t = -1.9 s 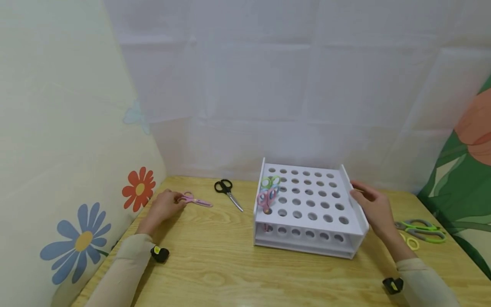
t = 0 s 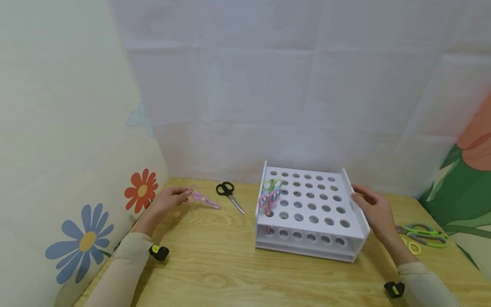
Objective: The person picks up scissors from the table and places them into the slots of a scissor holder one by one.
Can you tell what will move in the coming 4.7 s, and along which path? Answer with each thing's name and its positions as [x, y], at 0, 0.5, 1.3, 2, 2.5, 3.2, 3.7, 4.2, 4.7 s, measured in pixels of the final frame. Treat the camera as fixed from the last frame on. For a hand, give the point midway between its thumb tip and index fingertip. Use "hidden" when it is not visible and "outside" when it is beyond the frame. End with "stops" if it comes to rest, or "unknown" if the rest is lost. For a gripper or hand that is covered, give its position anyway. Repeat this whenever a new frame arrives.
pink scissors: [202, 198] [203, 196] [201, 191] [214, 184] [227, 183] [255, 181] [275, 198] [282, 198] [282, 204]
left hand: [182, 191] [186, 188] [188, 182] [200, 174] [214, 176] [241, 175] [264, 192] [270, 187] [275, 194]

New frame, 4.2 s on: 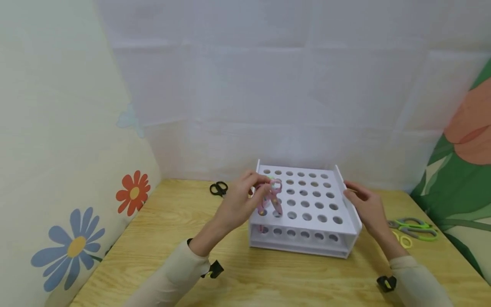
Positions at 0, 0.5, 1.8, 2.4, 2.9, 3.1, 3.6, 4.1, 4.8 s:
pink scissors: [274, 197] [275, 203] [278, 211] stops
left hand: [262, 186] [267, 193] [271, 206] [271, 199] [248, 176] [237, 168] [221, 167] [212, 180] [203, 192]

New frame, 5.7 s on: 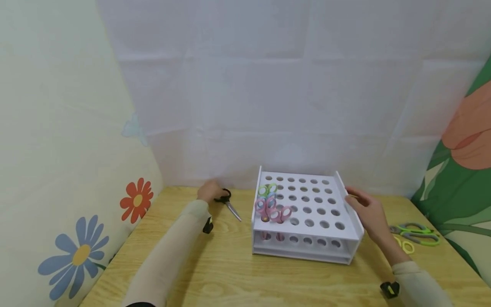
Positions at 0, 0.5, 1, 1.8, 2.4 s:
left hand: [216, 195] [217, 196] [219, 196] [218, 189] [220, 176]

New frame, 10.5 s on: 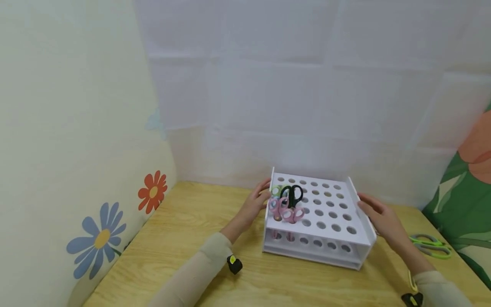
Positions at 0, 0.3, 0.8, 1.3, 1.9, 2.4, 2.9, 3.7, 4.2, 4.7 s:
yellow scissors: [412, 278] [412, 278] [412, 278] [412, 278] [412, 278] [411, 265] stops
right hand: [350, 197] [356, 200] [378, 212] [403, 235] [409, 254] [408, 255] [400, 254] [403, 252] unknown

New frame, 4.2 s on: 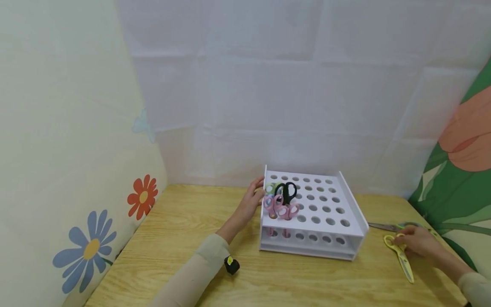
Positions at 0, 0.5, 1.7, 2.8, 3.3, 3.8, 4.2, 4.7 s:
yellow scissors: [400, 253] [401, 254] [397, 245] [374, 219] [350, 201] [341, 189] [344, 186] [342, 195]

